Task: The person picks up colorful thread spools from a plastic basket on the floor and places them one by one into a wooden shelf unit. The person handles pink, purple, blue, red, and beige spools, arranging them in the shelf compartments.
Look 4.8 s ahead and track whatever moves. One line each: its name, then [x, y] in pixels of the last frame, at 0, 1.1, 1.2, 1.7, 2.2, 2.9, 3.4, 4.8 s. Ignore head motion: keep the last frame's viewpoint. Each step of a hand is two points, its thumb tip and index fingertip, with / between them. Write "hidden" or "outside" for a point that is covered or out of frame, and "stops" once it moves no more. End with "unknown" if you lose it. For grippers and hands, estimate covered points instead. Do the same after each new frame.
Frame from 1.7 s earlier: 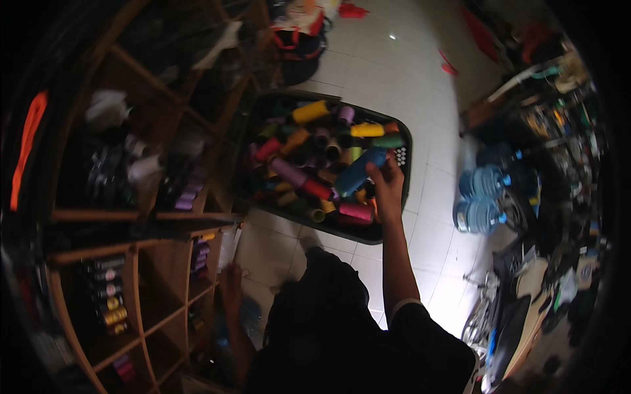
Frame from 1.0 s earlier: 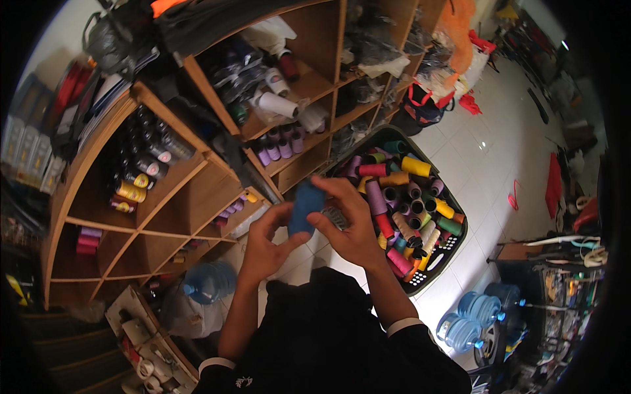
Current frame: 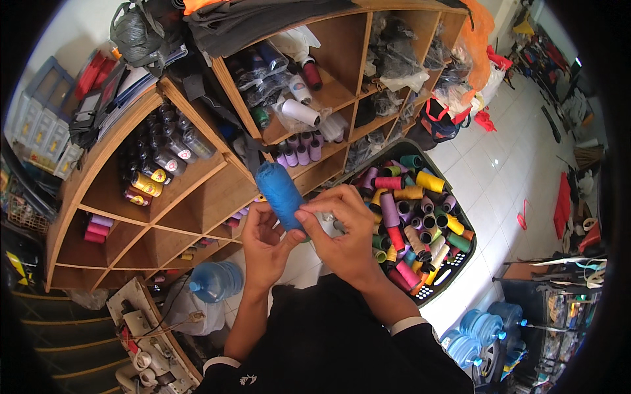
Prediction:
blue thread spool: [283, 199] [255, 213] [256, 213] [265, 206] [264, 206] [260, 266] [252, 247] [277, 221]
left hand: [302, 231]/[282, 209] [246, 238]/[265, 196] [251, 239]/[267, 195] [263, 234]/[271, 193] [272, 234]/[270, 193] [290, 284]/[245, 241] [281, 268]/[240, 216] [306, 264]/[280, 207]
right hand: [304, 218]/[308, 207] [278, 241]/[284, 230] [276, 240]/[282, 230] [285, 234]/[298, 217] [298, 240]/[303, 232] [296, 269]/[302, 258] [301, 266]/[303, 250] [307, 249]/[313, 241]

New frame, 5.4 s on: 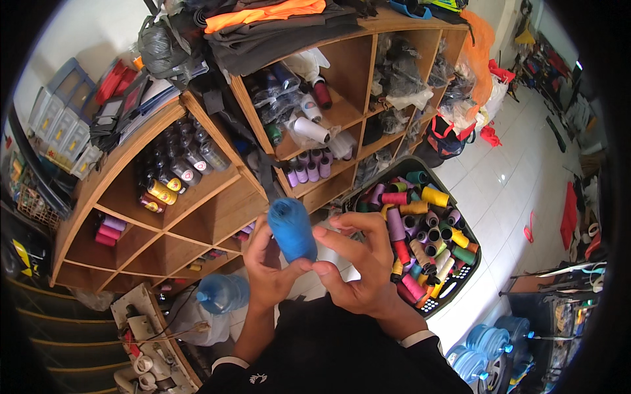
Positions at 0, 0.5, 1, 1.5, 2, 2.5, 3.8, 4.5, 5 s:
blue thread spool: [293, 231] [300, 238] [302, 242] [309, 244] [276, 217] [207, 230] [131, 202] [138, 196] [136, 195]
left hand: [315, 265]/[292, 222] [318, 255]/[288, 225] [307, 250]/[285, 225] [309, 252]/[292, 228] [283, 239]/[280, 216] [215, 251]/[211, 237] [141, 213]/[137, 210] [149, 208]/[140, 201] [149, 209]/[139, 200]
right hand: [316, 263]/[317, 230] [321, 266]/[333, 235] [324, 265]/[329, 247] [333, 263]/[340, 241] [296, 254]/[302, 226] [243, 263]/[237, 249] [134, 218]/[144, 198] [138, 205]/[147, 185] [136, 206]/[147, 185]

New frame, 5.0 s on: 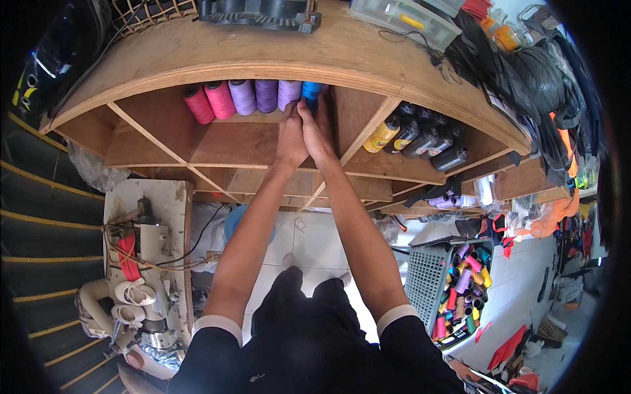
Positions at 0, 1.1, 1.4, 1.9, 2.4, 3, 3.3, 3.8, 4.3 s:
left hand: [317, 122]/[305, 98] [296, 121]/[296, 110] [256, 125]/[255, 117] [232, 118]/[230, 111] [222, 121]/[220, 114] [271, 124]/[276, 112] [275, 125]/[279, 113] [305, 214]/[330, 213] [335, 265]/[333, 265]
right hand: [299, 102]/[321, 89] [294, 104]/[317, 92] [288, 125]/[303, 108] [256, 129]/[263, 110] [239, 136]/[240, 113] [291, 125]/[327, 95] [292, 122]/[329, 97] [319, 233]/[320, 211] [356, 290]/[358, 290]

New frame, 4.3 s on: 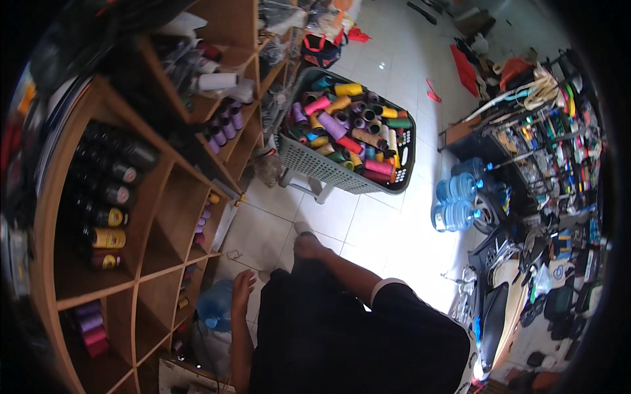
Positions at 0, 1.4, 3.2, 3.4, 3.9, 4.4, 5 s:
red thread spool: [349, 145] hidden [329, 145] [322, 125] [293, 103] [309, 119] [337, 122]
mauve thread spool: [332, 126] [331, 122] [404, 153] stops
left hand: [247, 273]/[252, 270] [335, 131]/[325, 122] [322, 153]/[322, 139] [325, 134]/[315, 120] [307, 108]/[288, 104] [324, 119]/[308, 113] [310, 108]/[308, 119]
right hand: [293, 248]/[296, 243] [339, 144]/[339, 120] [351, 159]/[359, 132] [336, 142]/[338, 120] [337, 126]/[337, 130] [328, 98]/[333, 101] [308, 103]/[308, 109]

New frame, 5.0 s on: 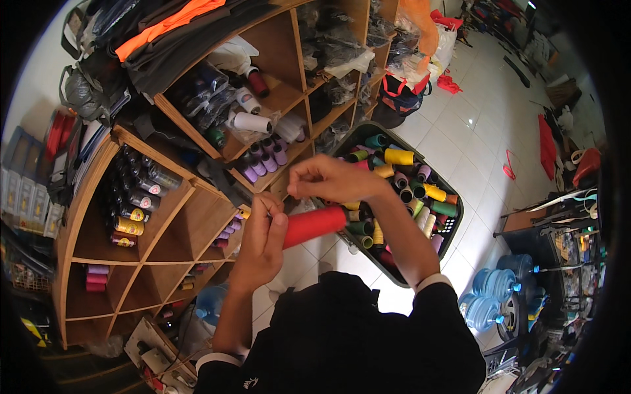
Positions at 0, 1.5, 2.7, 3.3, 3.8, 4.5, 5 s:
red thread spool: [312, 225] [268, 197] [266, 195] [260, 195] [266, 195] [265, 204] [258, 202]
left hand: [276, 208]/[280, 215] [230, 198]/[250, 200] [236, 211]/[273, 195] [236, 204]/[269, 186] [256, 212]/[269, 189] [243, 216]/[273, 199] [233, 212]/[271, 198]
right hand: [291, 194]/[296, 197] [280, 228]/[280, 220] [293, 224]/[295, 223] [282, 226]/[285, 223] [287, 230]/[290, 226] [285, 238]/[296, 219] [299, 222]/[303, 206]

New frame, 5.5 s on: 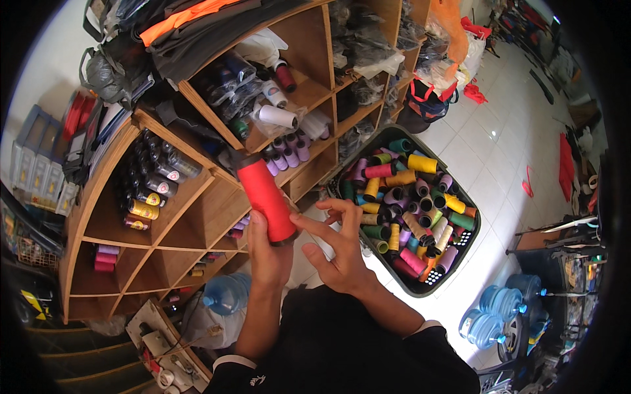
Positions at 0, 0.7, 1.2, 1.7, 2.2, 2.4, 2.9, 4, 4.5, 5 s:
red thread spool: [266, 199] [207, 223] [175, 280] [128, 273] [122, 226] [123, 221] [128, 216] stops
left hand: [246, 211]/[277, 191] [202, 237]/[217, 215] [192, 283]/[178, 274] [141, 272]/[133, 270] [132, 234]/[128, 224] [129, 230]/[132, 218] [139, 229]/[139, 220] [135, 228]/[135, 218] [123, 251]/[119, 261] [105, 245]/[111, 265]
right hand: [302, 248]/[296, 220] [257, 253]/[248, 225] [197, 290]/[184, 269] [141, 289]/[138, 267] [117, 244]/[130, 221] [115, 239]/[127, 216] [123, 237]/[137, 216] [119, 235]/[137, 209] stops

